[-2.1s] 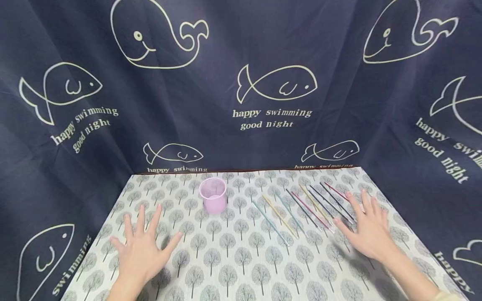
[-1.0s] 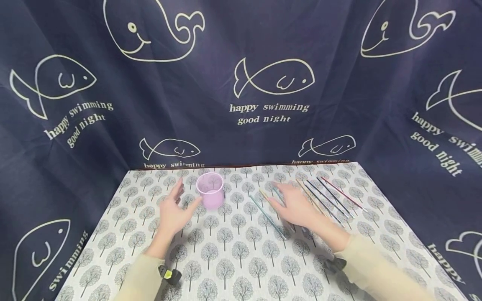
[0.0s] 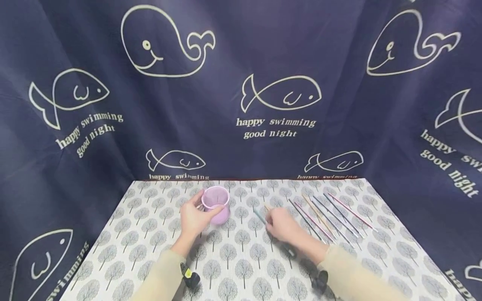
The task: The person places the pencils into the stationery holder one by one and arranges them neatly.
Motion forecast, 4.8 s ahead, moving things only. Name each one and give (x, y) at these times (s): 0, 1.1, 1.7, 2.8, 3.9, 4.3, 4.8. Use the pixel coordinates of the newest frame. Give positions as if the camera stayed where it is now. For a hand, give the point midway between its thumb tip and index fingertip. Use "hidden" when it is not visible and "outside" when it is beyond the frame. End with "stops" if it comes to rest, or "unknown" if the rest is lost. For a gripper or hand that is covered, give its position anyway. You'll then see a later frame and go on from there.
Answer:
teal pencil: hidden (218, 179) (208, 190) (207, 194) stops
pale yellow pencil: (267, 209) (267, 209) (267, 209) (267, 209) (280, 225) (281, 223) (268, 197)

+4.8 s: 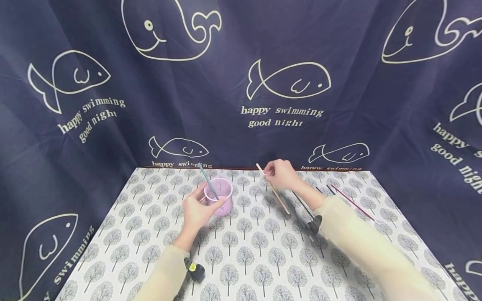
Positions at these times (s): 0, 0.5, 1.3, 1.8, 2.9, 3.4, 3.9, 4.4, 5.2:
pale yellow pencil: (273, 189) (248, 165) (217, 169) (212, 179) stops
light blue pencil: (296, 214) (296, 214) (296, 214) (296, 214) (296, 214) (296, 214) (296, 214) (296, 212) (295, 201)
right hand: (270, 176) (249, 153) (219, 160) (214, 172) (226, 165) (263, 159) (288, 175) (293, 198) (293, 188)

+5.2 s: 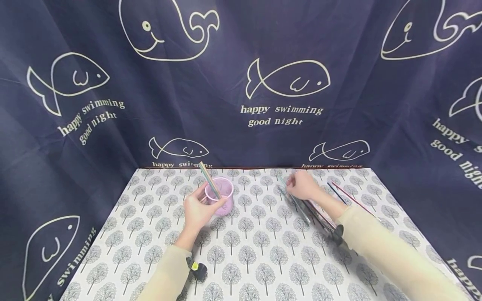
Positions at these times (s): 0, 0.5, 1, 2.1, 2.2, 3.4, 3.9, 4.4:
light blue pencil: (294, 201) (264, 166) (231, 151) (213, 181) stops
right hand: (293, 188) (264, 156) (236, 143) (217, 176) (217, 175) (280, 162) (300, 177) (306, 196)

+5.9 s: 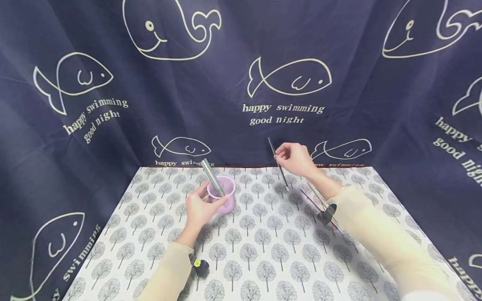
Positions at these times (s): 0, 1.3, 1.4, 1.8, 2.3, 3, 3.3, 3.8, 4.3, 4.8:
black pencil: (278, 163) (223, 168) (223, 169) (219, 174) stops
right hand: (281, 156) (226, 163) (225, 164) (222, 169) (220, 171) (260, 151) (284, 146) (307, 160) (313, 179) (314, 198)

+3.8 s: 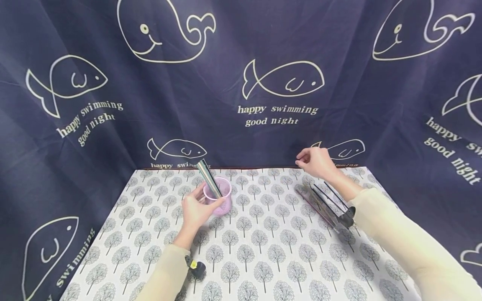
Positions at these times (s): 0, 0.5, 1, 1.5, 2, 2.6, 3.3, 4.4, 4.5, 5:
pink pencil: (314, 209) (314, 209) (314, 207) (308, 199) (275, 171) (234, 152) (210, 177) (207, 181) stops
right hand: (302, 161) (308, 179) (309, 199) (303, 185) (274, 158) (239, 144) (210, 170) (227, 159) (237, 153) (277, 145)

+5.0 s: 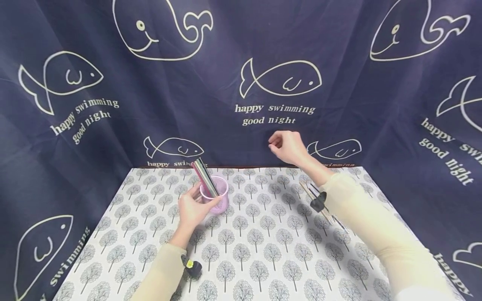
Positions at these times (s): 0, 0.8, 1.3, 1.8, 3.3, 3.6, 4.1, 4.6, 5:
golden yellow pencil: (315, 201) (315, 201) (318, 204) (309, 196) (217, 168) (216, 174) (212, 176) stops
right hand: (274, 144) (308, 173) (311, 191) (306, 182) (219, 160) (216, 167) (214, 168) (246, 152) (282, 156)

